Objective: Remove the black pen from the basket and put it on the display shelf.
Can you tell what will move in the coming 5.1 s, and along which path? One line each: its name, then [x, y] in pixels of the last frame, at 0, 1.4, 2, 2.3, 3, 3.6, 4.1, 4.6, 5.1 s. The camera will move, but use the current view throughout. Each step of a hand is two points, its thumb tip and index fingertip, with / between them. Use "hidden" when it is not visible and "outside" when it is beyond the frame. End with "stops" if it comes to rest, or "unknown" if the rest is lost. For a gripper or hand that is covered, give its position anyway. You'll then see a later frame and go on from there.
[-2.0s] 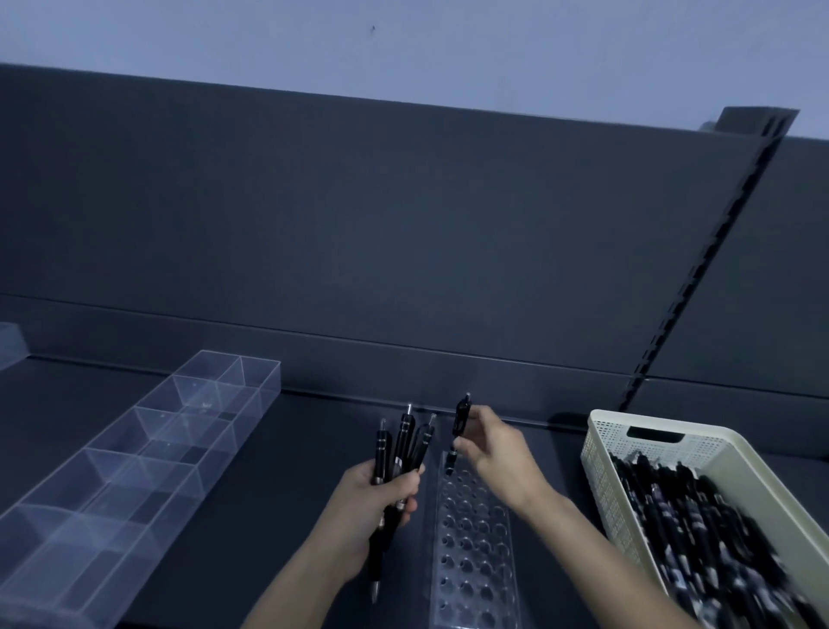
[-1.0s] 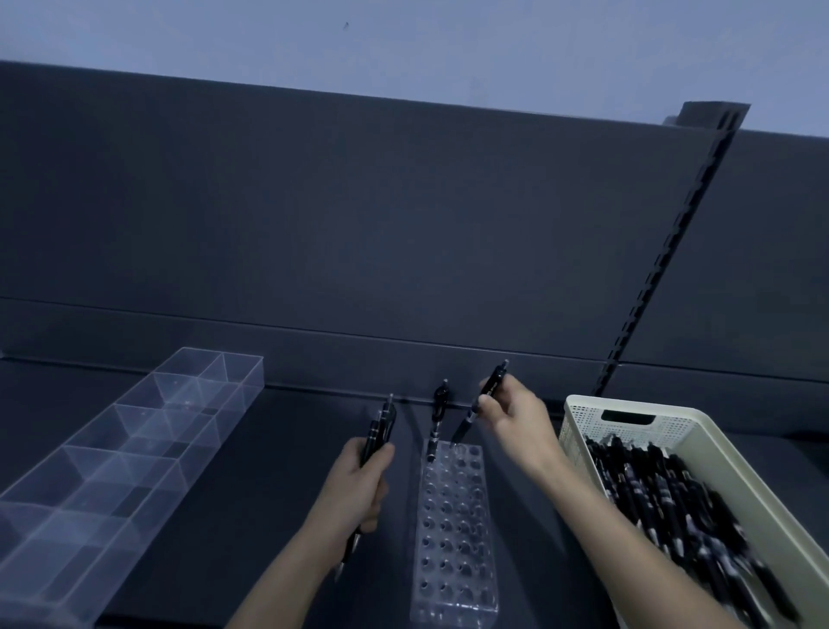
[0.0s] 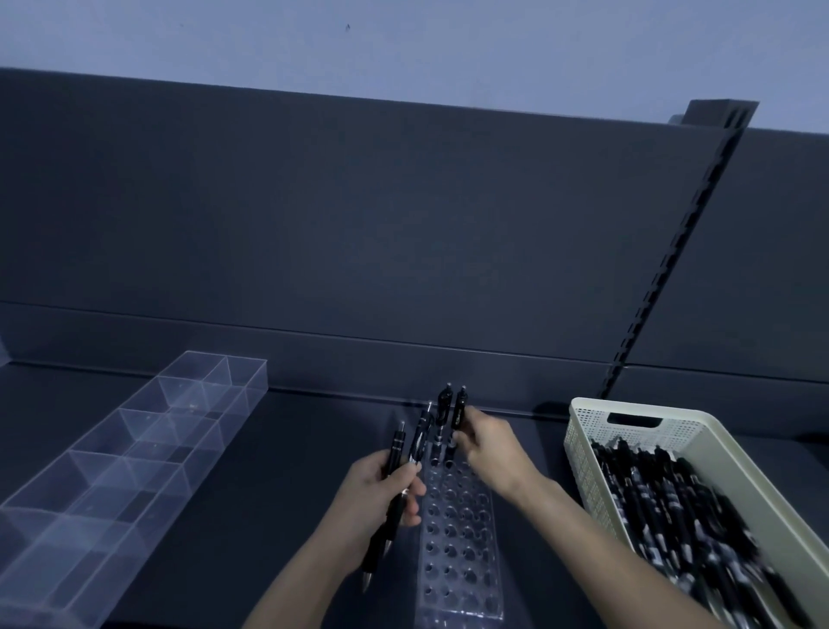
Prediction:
black pen: [413, 463] [480, 416] [473, 429] stops
black pen: [383, 506] [427, 497] [426, 487] [453, 449] [524, 412] [488, 430] stops
left hand: [417, 465]/[425, 472] [431, 494]/[445, 477] [437, 486]/[445, 490] [462, 449]/[455, 460] [457, 495]/[456, 460] [462, 512]/[463, 468] [541, 467]/[548, 446] [657, 499]/[623, 481] [643, 501]/[652, 502]
right hand: [456, 429]/[447, 419] [477, 406]/[482, 406] [468, 432]/[476, 418] [472, 444]/[470, 436] [518, 405]/[532, 423] [482, 426]/[493, 425] [710, 496]/[700, 481] [713, 516]/[705, 516] [710, 518]/[710, 519]

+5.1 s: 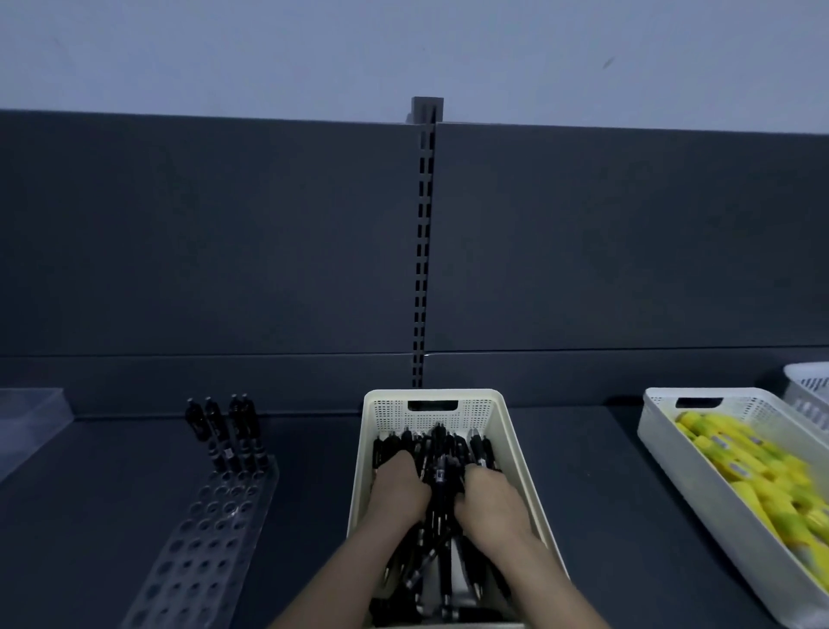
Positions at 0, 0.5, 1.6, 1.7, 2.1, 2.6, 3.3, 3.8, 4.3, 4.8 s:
bunch of black pens: hidden hidden [424, 434] [421, 442] [312, 466] [106, 478] [72, 494] [78, 493] [122, 505] [97, 513]
black pen: hidden hidden hidden hidden hidden [140, 455] [174, 440] [171, 444] [113, 452] [113, 452]
black pen: hidden hidden hidden hidden hidden hidden [96, 484] [101, 480] [146, 486] [206, 442]
left hand: [419, 482]/[421, 481] [444, 482]/[417, 467] [444, 440]/[448, 436] [454, 456]/[447, 455] [341, 493]/[333, 494] [146, 491]/[134, 490] [107, 499]/[93, 496] [109, 497]/[97, 493] [151, 505]/[152, 497] [118, 497]/[124, 492]
right hand: [469, 489]/[467, 490] [466, 488]/[470, 492] [501, 428]/[509, 443] [483, 425]/[499, 443] [339, 434]/[354, 454] [171, 460]/[169, 477] [204, 452]/[198, 460] [201, 452]/[197, 472] [141, 472]/[153, 492] [215, 424]/[224, 440]

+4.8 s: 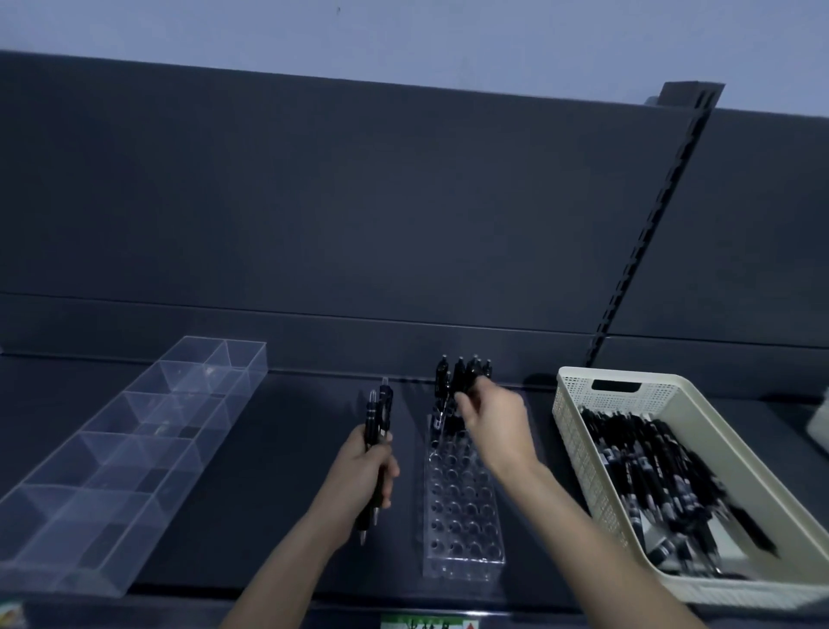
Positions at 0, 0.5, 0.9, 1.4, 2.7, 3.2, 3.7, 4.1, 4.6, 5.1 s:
bunch of black pens: [376, 457] [383, 449] [432, 454] hidden hidden hidden hidden hidden hidden hidden
black pen: hidden [396, 430] [453, 436] [482, 402] [470, 410] [470, 410] hidden hidden hidden hidden
black pen: hidden [372, 455] [423, 459] [400, 423] [499, 398] [484, 412] hidden hidden hidden hidden
left hand: [389, 444]/[395, 440] [395, 446]/[400, 432] [448, 445]/[460, 444] [390, 447]/[405, 446] [457, 472]/[452, 447] [455, 469]/[447, 458] [561, 439]/[567, 435] [659, 487]/[632, 475] [651, 448]/[648, 459] [648, 462]/[635, 458]
right hand: [461, 386]/[471, 401] [454, 416]/[460, 418] [454, 415]/[469, 433] [482, 390]/[491, 401] [498, 387]/[508, 394] [486, 408]/[493, 394] [714, 485]/[704, 474] [707, 486]/[701, 486] [670, 483]/[677, 480] [664, 471]/[676, 469]

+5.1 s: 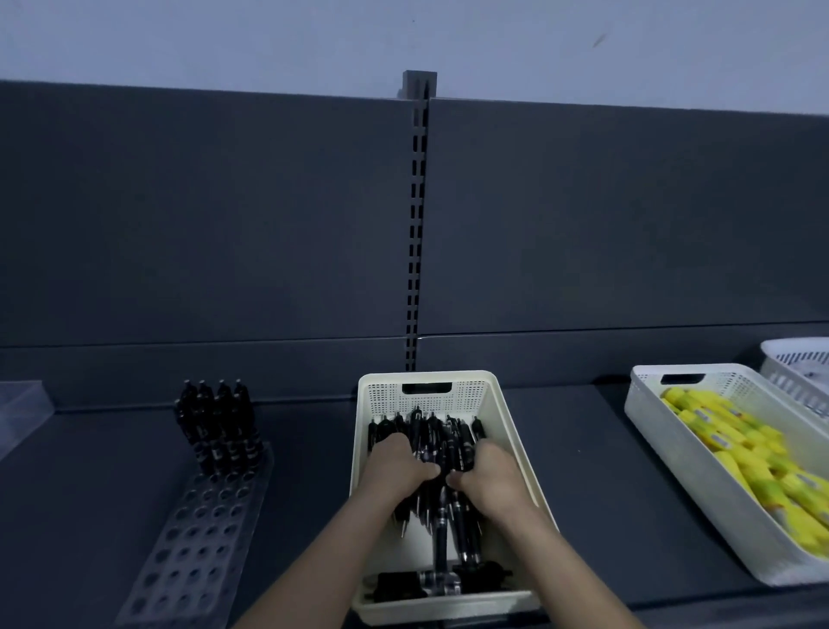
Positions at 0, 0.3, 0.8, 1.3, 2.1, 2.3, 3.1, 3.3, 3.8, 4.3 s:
bunch of black pens: hidden hidden [447, 490] [456, 477] [473, 453] [455, 458] [18, 522] [9, 521] [15, 516] [28, 520]
black pen: hidden hidden hidden hidden hidden hidden [197, 446] [211, 424] [196, 438] [186, 450]
left hand: [437, 465]/[416, 463] [431, 475]/[415, 464] [451, 502]/[423, 470] [429, 460]/[423, 471] [480, 453]/[493, 440] [466, 466]/[475, 456] [54, 517]/[48, 513] [39, 521]/[37, 514] [40, 517]/[40, 511] [55, 519]/[54, 514]
right hand: [450, 473]/[464, 469] [444, 479]/[465, 479] [446, 461]/[463, 457] [440, 444]/[460, 468] [477, 403]/[479, 423] [467, 424]/[469, 424] [181, 455]/[191, 469] [181, 438]/[201, 447] [179, 450]/[200, 451] [169, 465]/[197, 464]

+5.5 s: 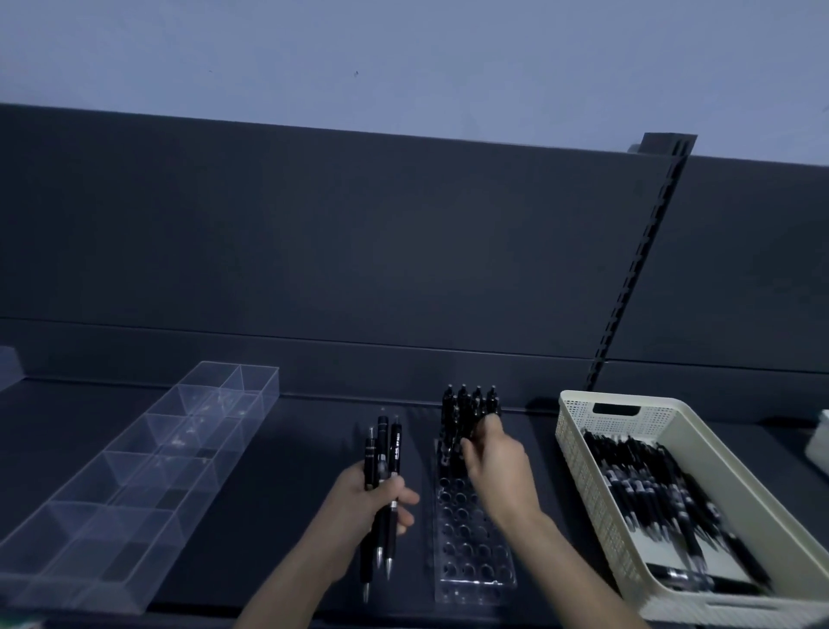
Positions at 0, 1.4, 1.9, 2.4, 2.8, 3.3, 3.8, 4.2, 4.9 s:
bunch of black pens: [381, 495] [386, 495] [419, 484] [450, 503] hidden hidden hidden hidden hidden
black pen: hidden hidden [437, 453] [486, 468] [527, 430] [498, 443] [488, 448] hidden hidden
black pen: hidden hidden [407, 499] [436, 515] [416, 447] [425, 456] [432, 485] [470, 503] [456, 448]
left hand: [401, 477]/[407, 484] [409, 478]/[416, 484] [440, 482]/[449, 482] [474, 496]/[482, 495] [423, 449]/[415, 477] [415, 485]/[436, 478] [439, 482]/[458, 464] [475, 499]/[476, 487] [449, 521]/[454, 491]
right hand: [466, 432]/[476, 436] [484, 431]/[487, 433] [482, 439]/[487, 435] [481, 451]/[493, 484] [530, 421]/[524, 419] [498, 436]/[498, 444] [494, 446]/[503, 435] [470, 463]/[490, 490] [452, 436]/[467, 459]

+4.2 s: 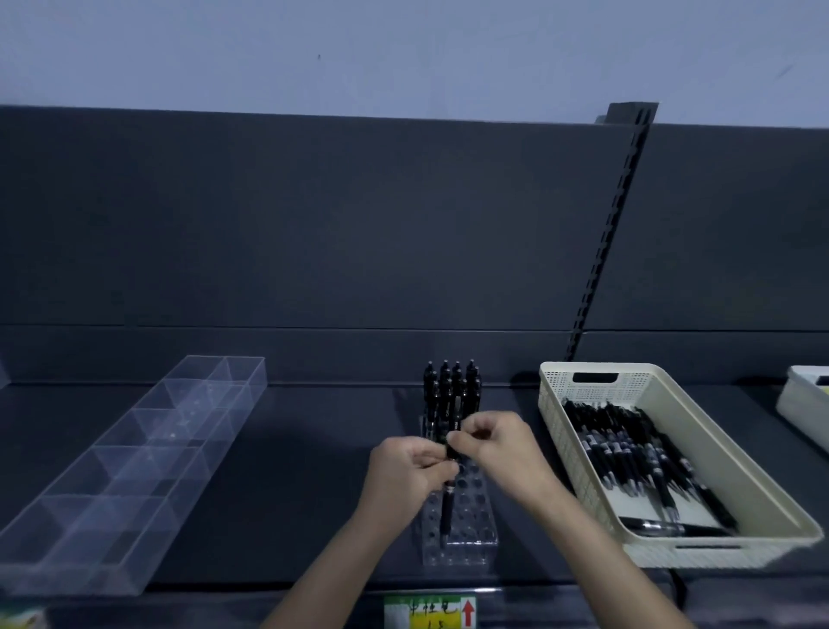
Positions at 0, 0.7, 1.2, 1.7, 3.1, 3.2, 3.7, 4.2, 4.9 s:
black pen: [451, 469] [437, 420] [437, 432] [437, 432] [437, 432] [437, 432] hidden hidden hidden
bunch of black pens: hidden hidden hidden [665, 455] [673, 426] [688, 428] [588, 450] [369, 470] [366, 473]
black pen: hidden hidden hidden hidden hidden hidden [616, 436] [499, 401] [450, 431]
left hand: [456, 465]/[456, 454] [433, 488]/[438, 461] [429, 474]/[414, 496] [650, 431]/[626, 408] [665, 417]/[672, 408] [687, 417]/[699, 412] [604, 430]/[608, 412] [396, 463]/[393, 458] [394, 476]/[391, 467]
right hand: [450, 432]/[468, 455] [433, 408]/[447, 429] [547, 441]/[544, 420] [705, 471]/[726, 489] [684, 404]/[680, 416] [692, 400]/[689, 410] [578, 413]/[580, 428] [478, 414]/[477, 416] [448, 435]/[452, 447]

